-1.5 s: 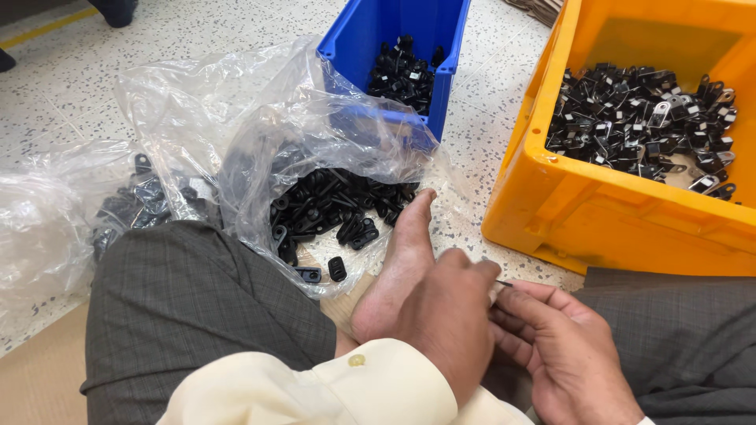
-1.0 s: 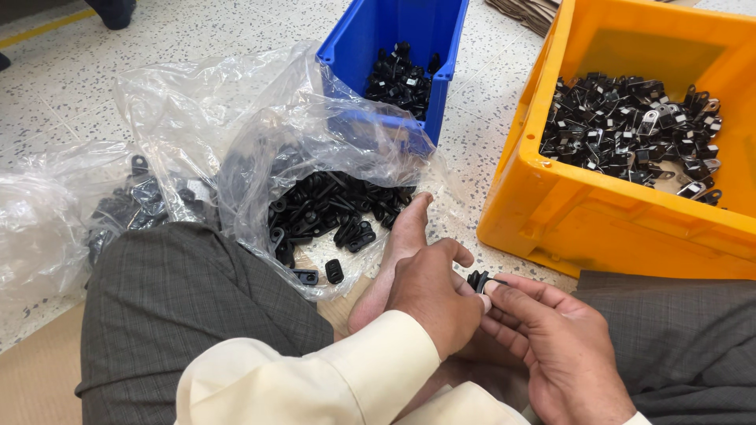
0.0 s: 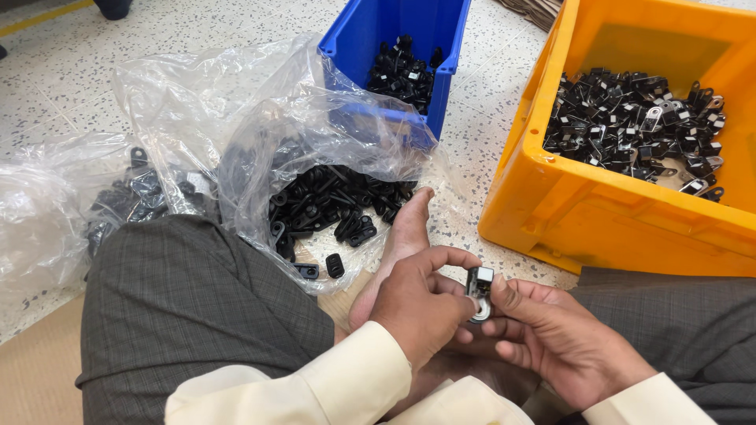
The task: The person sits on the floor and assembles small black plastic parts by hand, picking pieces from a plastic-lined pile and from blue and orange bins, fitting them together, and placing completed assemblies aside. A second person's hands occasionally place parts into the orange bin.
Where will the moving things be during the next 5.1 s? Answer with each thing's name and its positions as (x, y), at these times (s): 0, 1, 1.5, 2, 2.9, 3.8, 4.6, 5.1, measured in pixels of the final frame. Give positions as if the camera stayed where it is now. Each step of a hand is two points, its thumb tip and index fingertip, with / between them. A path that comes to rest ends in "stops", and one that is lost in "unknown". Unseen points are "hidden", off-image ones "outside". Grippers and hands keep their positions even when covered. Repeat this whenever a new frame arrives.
black clip and metal bracket assembly: (478, 293) (480, 297) (470, 283) (476, 280) (474, 294) (462, 302) (469, 291) (457, 279)
left hand: (472, 308)/(478, 269) (479, 311)/(476, 273) (459, 301)/(464, 261) (470, 293)/(475, 258) (467, 307)/(474, 273) (451, 307)/(463, 273) (468, 312)/(470, 266) (456, 299)/(460, 259)
right hand: (501, 286)/(486, 295) (504, 287)/(491, 302) (495, 269)/(487, 288) (505, 281)/(498, 292) (502, 293)/(493, 301) (494, 295)/(485, 305) (492, 299)/(486, 302) (480, 296)/(477, 292)

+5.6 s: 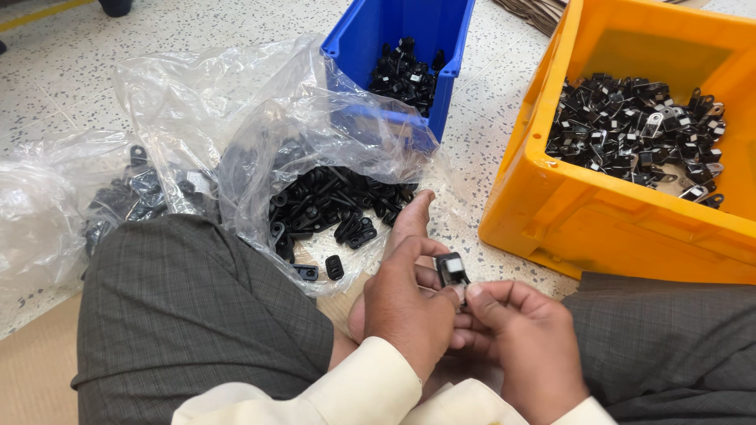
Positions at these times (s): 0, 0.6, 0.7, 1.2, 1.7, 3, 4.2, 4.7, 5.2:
black clip and metal bracket assembly: (452, 275) (452, 265) (453, 257) (473, 259) (490, 240) (471, 246) (436, 156) hidden hidden
black oval plastic piece: (334, 268) (334, 268) (334, 268) (334, 268) (334, 268) (334, 268) hidden hidden (383, 239)
left hand: (460, 291)/(449, 259) (467, 281)/(441, 249) (467, 275)/(439, 238) (477, 253)/(452, 233) (489, 232)/(475, 223) (463, 236)/(467, 255) (353, 260)/(361, 251) (341, 272)/(329, 242) (377, 235)/(367, 223)
right hand: (480, 294)/(473, 295) (486, 285)/(478, 282) (487, 281)/(484, 276) (505, 256)/(502, 255) (521, 237)/(506, 246) (505, 262)/(491, 252) (472, 169)/(473, 156) (473, 143)/(422, 172) (527, 156)/(516, 172)

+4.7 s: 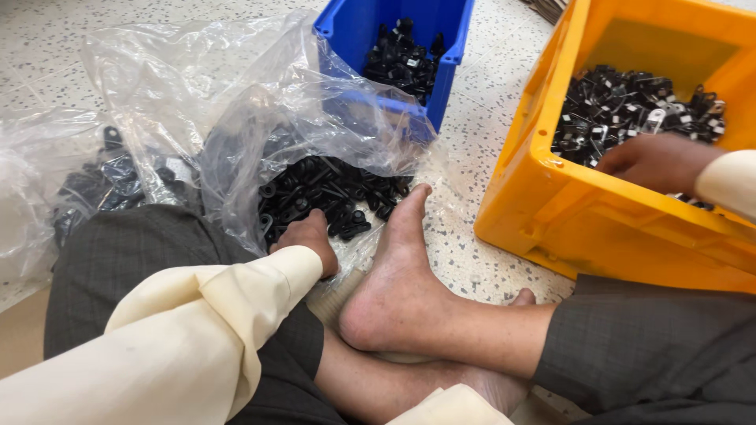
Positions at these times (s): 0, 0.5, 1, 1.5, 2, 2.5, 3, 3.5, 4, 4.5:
black oval plastic piece: hidden (376, 232) (417, 269) (417, 264) (409, 261) (445, 297) (442, 306) (452, 305) (483, 318) (475, 322)
black metal bracket: hidden hidden (629, 243) (613, 290) (615, 291) (620, 302) (627, 318) (615, 305) (492, 292) (482, 306)
left hand: (331, 263)/(319, 231) (369, 227)/(359, 214) (412, 269)/(402, 254) (404, 265)/(417, 223) (407, 260)/(401, 245) (435, 277)/(428, 280) (429, 287)/(433, 272) (436, 269)/(435, 268) (460, 286)/(462, 297) (461, 288)/(465, 290)
right hand: (475, 137)/(419, 165) (527, 150)/(514, 166) (654, 251)/(635, 233) (628, 302)/(624, 281) (624, 296)/(629, 280) (628, 298)/(630, 298) (627, 328)/(632, 299) (608, 321)/(613, 289) (493, 305)/(506, 283) (481, 321)/(492, 292)

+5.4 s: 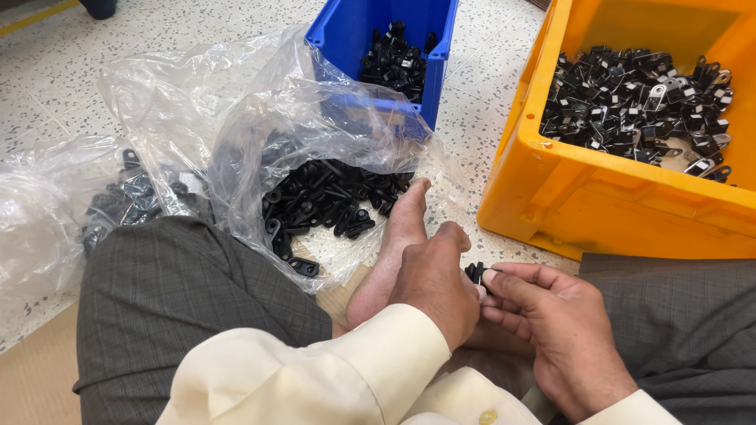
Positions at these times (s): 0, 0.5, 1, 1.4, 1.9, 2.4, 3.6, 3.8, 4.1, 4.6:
black oval plastic piece: (474, 275) (474, 274) (470, 277) (475, 277) (463, 272) (466, 270) (485, 263) (487, 264) (476, 258) (479, 262)
black metal bracket: (482, 275) (485, 267) (477, 272) (483, 272) (464, 266) (464, 264) (486, 264) (488, 268) (479, 262) (482, 265)
left hand: (471, 286)/(464, 247) (485, 300)/(468, 263) (476, 297)/(465, 258) (482, 291)/(469, 255) (469, 291)/(467, 251) (468, 283)/(459, 250) (471, 252)/(470, 264) (481, 266)/(471, 268) (475, 261)/(466, 255) (474, 266)/(462, 262)
right hand: (502, 276)/(495, 274) (490, 271)/(495, 262) (502, 275)/(493, 289) (507, 269)/(500, 276) (486, 288)/(482, 280) (486, 283)/(484, 277) (519, 261)/(507, 268) (508, 267)/(497, 279) (499, 268)/(494, 271) (496, 267)/(489, 275)

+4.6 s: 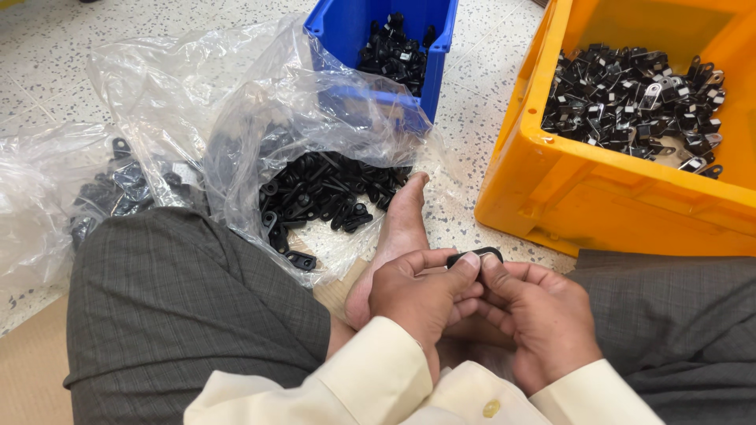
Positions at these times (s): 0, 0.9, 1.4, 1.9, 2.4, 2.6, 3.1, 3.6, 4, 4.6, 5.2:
black oval plastic piece: (476, 257) (460, 257) (470, 264) (473, 262) (423, 137) hidden hidden hidden hidden hidden hidden
black metal bracket: (478, 260) (463, 261) (467, 266) (481, 259) (421, 138) hidden hidden hidden hidden hidden hidden
black oval plastic piece: hidden hidden hidden hidden hidden hidden (351, 220) (345, 219) (373, 199) (441, 225) (462, 274)
black metal bracket: hidden hidden hidden hidden hidden hidden hidden hidden (625, 103) (670, 311) (666, 281)
left hand: (471, 261)/(458, 257) (460, 258)/(447, 261) (452, 259)/(457, 277) (468, 281)/(462, 252) (368, 254)/(370, 249) (346, 221)/(344, 209) (356, 231)/(345, 208) (347, 229)/(337, 211) (381, 195)/(376, 184) (439, 216)/(436, 211) (456, 276)/(451, 266)
right hand: (492, 262)/(485, 270) (486, 276)/(483, 272) (496, 267)/(486, 270) (505, 259)/(492, 266) (455, 140)/(454, 144) (555, 15)/(550, 17) (581, 174)/(582, 171) (583, 180)/(581, 171) (627, 114)/(622, 92) (678, 301)/(665, 285) (649, 287)/(660, 257)

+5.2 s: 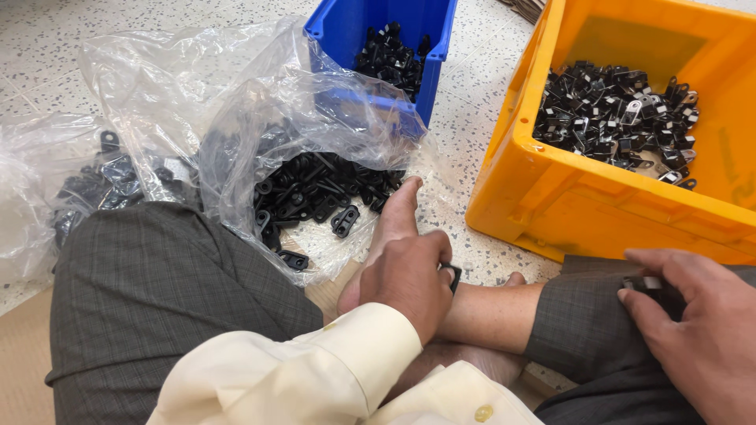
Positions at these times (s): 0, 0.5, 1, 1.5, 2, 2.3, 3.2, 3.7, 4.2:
black oval plastic piece: (451, 277) (451, 285) (459, 278) (483, 295) (488, 303) (485, 306) (475, 277) (469, 281) (457, 272)
black metal bracket: (644, 287) (636, 279) (587, 267) (503, 284) (516, 279) (498, 289) (485, 275) (473, 278) (465, 269)
left hand: (446, 279)/(441, 269) (441, 285)/(443, 277) (453, 240)/(449, 236) (466, 271)/(463, 274) (473, 276)/(471, 281) (469, 281)/(470, 286) (471, 289)/(484, 259) (462, 293)/(460, 263) (464, 291)/(453, 255)
right hand: (628, 293)/(639, 264) (621, 291)/(633, 256) (579, 283)/(591, 256) (503, 297)/(516, 274) (510, 294)/(525, 270) (496, 301)/(512, 281) (495, 279)/(490, 274) (492, 277)/(489, 272) (491, 273)/(484, 274)

